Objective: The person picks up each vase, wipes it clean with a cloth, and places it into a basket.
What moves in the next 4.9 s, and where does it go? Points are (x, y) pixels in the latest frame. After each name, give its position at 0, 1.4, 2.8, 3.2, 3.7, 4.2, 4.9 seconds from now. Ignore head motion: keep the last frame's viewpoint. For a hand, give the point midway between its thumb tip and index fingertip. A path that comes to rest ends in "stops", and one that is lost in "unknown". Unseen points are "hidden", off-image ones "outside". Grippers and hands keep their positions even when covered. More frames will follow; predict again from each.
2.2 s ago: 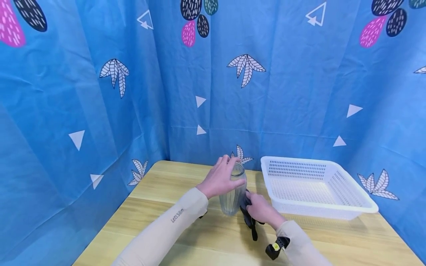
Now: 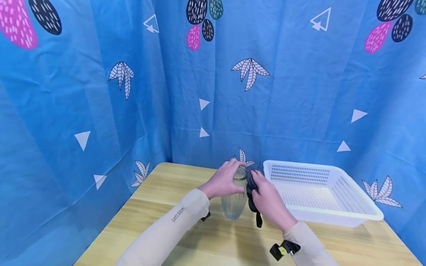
dark gray cloth: (252, 192) (254, 207) (250, 210) (253, 192) (251, 199) (250, 212) (254, 190)
right hand: (251, 179) (252, 194) (248, 199) (252, 183) (248, 184) (247, 200) (253, 180)

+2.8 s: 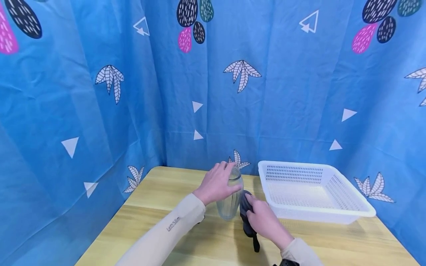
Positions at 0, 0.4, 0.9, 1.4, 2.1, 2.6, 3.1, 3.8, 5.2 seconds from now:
dark gray cloth: (247, 213) (249, 194) (247, 201) (246, 214) (250, 192) (247, 214) (249, 207) (244, 201) (251, 211)
right hand: (244, 202) (248, 185) (243, 186) (243, 202) (249, 182) (242, 203) (245, 195) (241, 189) (303, 184)

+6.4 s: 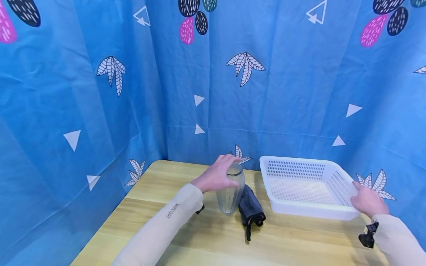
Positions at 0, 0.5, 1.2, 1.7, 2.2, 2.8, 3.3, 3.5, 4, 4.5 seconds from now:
clear ribbed glass vase: (230, 190) (231, 189) (232, 189) (245, 170) (268, 160) (298, 161) (311, 174) (311, 177) (311, 182) (309, 187)
left hand: (237, 172) (227, 173) (230, 176) (245, 157) (272, 147) (308, 151) (323, 167) (323, 172) (321, 181) (317, 190)

